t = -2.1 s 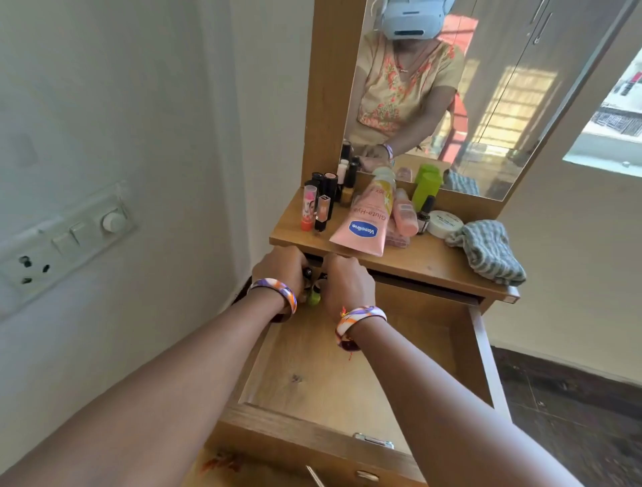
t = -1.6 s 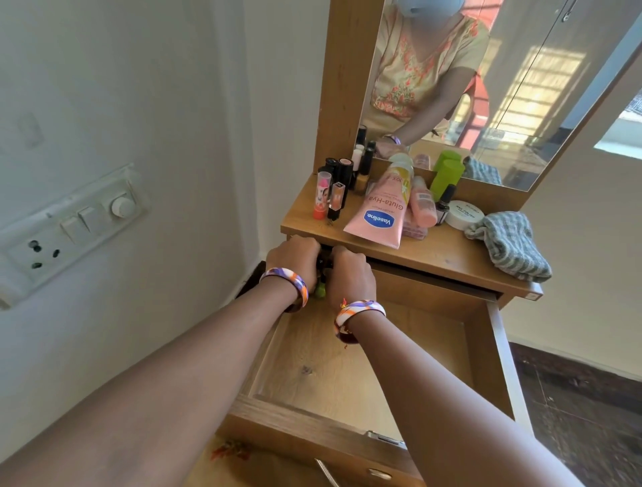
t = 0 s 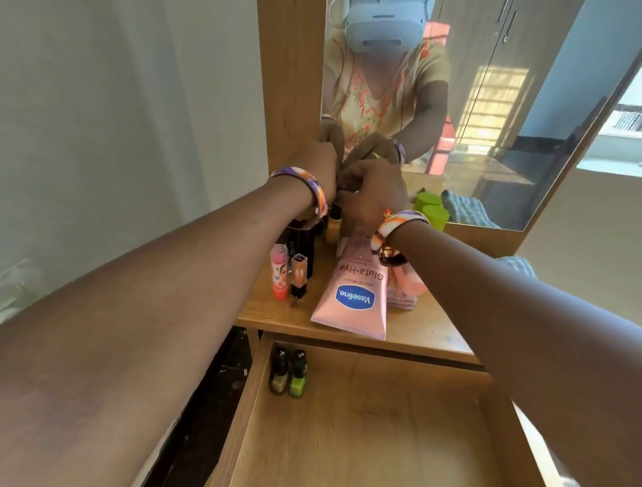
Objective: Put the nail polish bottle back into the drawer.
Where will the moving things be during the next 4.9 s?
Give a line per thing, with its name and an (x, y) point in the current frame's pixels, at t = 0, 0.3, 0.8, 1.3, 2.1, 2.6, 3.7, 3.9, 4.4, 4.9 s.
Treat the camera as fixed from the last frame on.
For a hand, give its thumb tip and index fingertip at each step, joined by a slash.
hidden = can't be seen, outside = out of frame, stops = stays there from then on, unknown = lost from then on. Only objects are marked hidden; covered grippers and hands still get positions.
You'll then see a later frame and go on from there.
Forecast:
dark nail polish with white cap: hidden hidden (276, 373) (267, 410) (269, 400) stops
yellow nail polish bottle: (333, 224) (347, 175) (305, 385) (292, 410) (288, 404) stops
clear nail polish with wide black cap: hidden hidden hidden hidden hidden hidden (285, 188) (288, 164) (269, 333) (256, 458)
pinkish nail polish with black cap: hidden hidden hidden hidden hidden hidden (316, 211) (330, 190) (312, 345) (281, 452)
right hand: (337, 191)/(334, 186) (343, 121)/(349, 117) (310, 335)/(319, 333) (288, 386)/(289, 371) (316, 267)/(302, 271) (314, 224)/(300, 221) (323, 214)/(312, 197) (344, 182)/(337, 168) (328, 329)/(312, 309) (288, 446)/(282, 412)

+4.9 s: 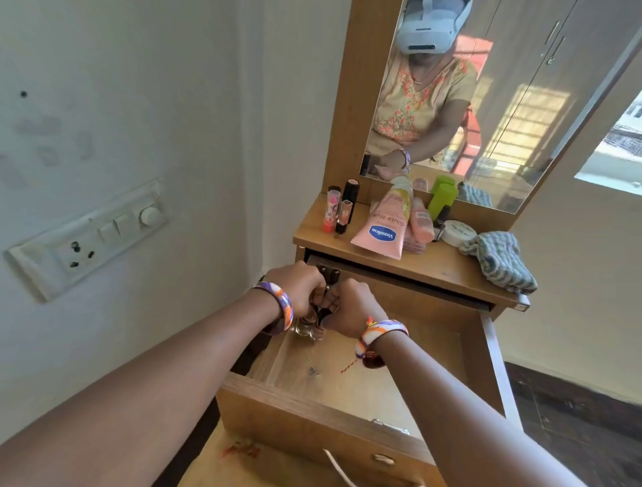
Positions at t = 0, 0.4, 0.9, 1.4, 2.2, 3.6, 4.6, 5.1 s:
slim clear bottle with black cap: (334, 191) (334, 191) (332, 192) (331, 193) (346, 158) (299, 343) (299, 341) hidden
black tube with pink top: (350, 197) (350, 197) (350, 197) (351, 201) (382, 165) (320, 344) (319, 345) (305, 364)
left hand: (311, 310)/(316, 301) (309, 309)/(314, 302) (333, 185)/(338, 186) (328, 198)/(336, 189) (350, 151)/(345, 149) (293, 328)/(298, 317) (299, 328)/(301, 315) (292, 322)/(299, 315)
right hand: (324, 321)/(321, 304) (322, 319)/(319, 301) (362, 229)/(351, 225) (361, 191)/(348, 180) (398, 146)/(388, 138) (320, 343)/(316, 322) (320, 342)/(314, 323) (311, 361)/(302, 340)

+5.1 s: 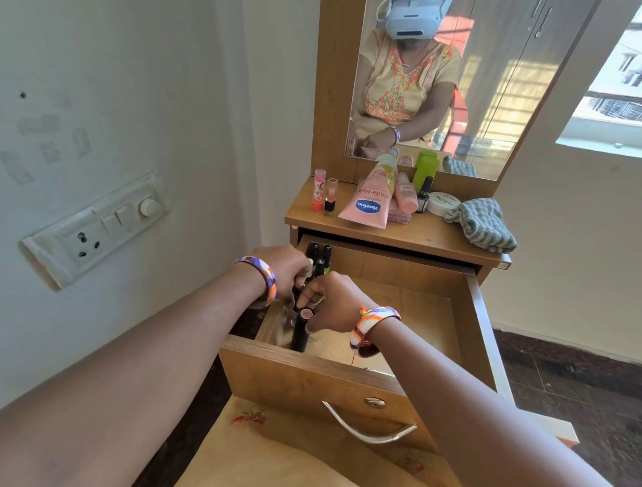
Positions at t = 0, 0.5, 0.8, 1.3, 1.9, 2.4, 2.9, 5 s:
black tube with pink top: (302, 329) (289, 327) (286, 322) stops
small labelled nail polish bottle: (423, 196) (423, 196) (423, 196) (423, 198) (423, 201) (421, 186) (357, 276) (303, 339)
pink lip balm stick: (319, 190) (319, 190) (319, 190) (319, 190) (319, 190) (319, 190) (319, 190) (318, 204)
left hand: (288, 294)/(293, 285) (283, 272)/(287, 279) (287, 270)/(291, 277) (349, 210)/(351, 210) (388, 183)/(390, 185) (377, 184)/(378, 186) (338, 236)/(333, 237) (327, 193)/(323, 176)
right hand: (307, 326)/(298, 308) (294, 324)/(282, 301) (294, 327)/(280, 299) (368, 219)/(357, 211) (438, 179)/(423, 181) (443, 148)/(432, 153) (366, 254)/(354, 249) unknown

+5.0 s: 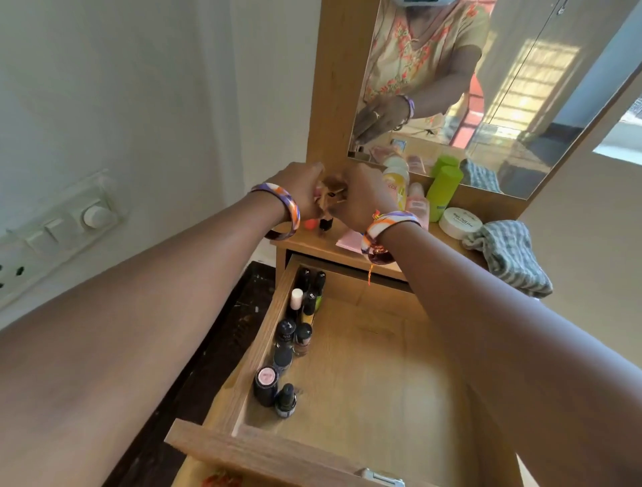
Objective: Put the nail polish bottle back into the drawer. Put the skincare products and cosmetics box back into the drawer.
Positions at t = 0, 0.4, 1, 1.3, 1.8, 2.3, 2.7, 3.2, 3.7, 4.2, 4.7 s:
pink lip balm stick: (312, 218) (326, 207) (365, 341) (406, 345) (435, 330) (448, 322) (448, 319) (448, 321) hidden hidden hidden
peach lipstick with black base: hidden (341, 218) (399, 353) (464, 357) (474, 343) (468, 337) (466, 334) (467, 335) hidden hidden hidden
left hand: (324, 208)/(320, 185) (335, 207)/(333, 180) (370, 343)/(371, 327) (409, 349)/(412, 328) (430, 328)/(442, 317) (443, 324)/(454, 314) (448, 315)/(453, 305) (448, 321)/(446, 302) (453, 302)/(454, 296) (322, 222)/(335, 215) (345, 231)/(346, 231)

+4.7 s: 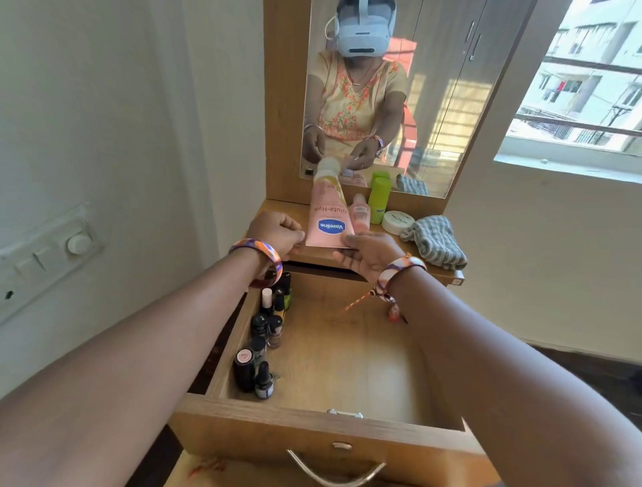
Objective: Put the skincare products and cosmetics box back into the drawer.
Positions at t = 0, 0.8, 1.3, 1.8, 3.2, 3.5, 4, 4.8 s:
pink Vaseline lotion tube: (329, 208) (381, 363) (362, 386) (369, 397) (369, 405) stops
small pink bottle: (359, 214) (359, 214) (359, 214) (359, 214) (377, 253) (400, 324) (393, 339) (408, 370)
left hand: (301, 233)/(302, 233) (344, 392)/(348, 351) (337, 398)/(347, 364) (359, 389)/(349, 369) (369, 256)/(371, 243) (394, 326)/(395, 327) (388, 356)/(400, 356) (385, 422)/(382, 393)

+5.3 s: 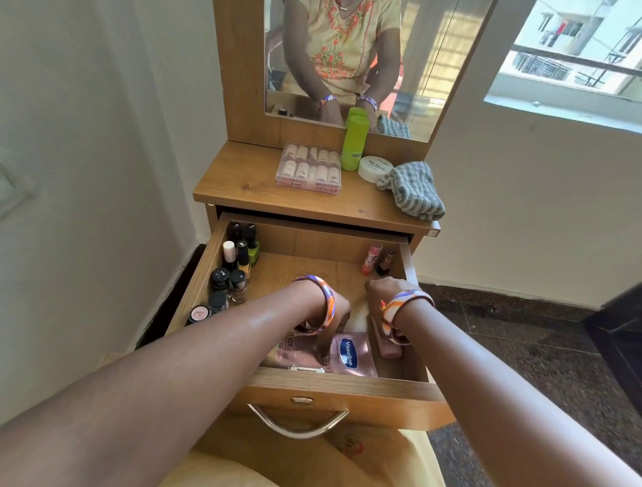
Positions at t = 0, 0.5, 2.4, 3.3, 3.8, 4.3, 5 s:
small pink bottle: (386, 339) (388, 354) hidden (387, 347) stops
clear pink cosmetics box: (309, 169) (309, 169) (309, 169) (312, 167) (316, 196) (325, 244) (308, 293)
left hand: (327, 362)/(326, 335) (329, 357)/(330, 335) (345, 335)/(335, 332) (294, 165)/(275, 159) (290, 201)/(273, 191) (298, 273)/(302, 253) (281, 309)/(273, 300)
right hand: (377, 299)/(374, 294) (381, 317)/(380, 312) (364, 329)/(368, 305) (322, 179)/(330, 175) (341, 212)/(348, 204) (351, 279)/(354, 254) (335, 316)/(335, 310)

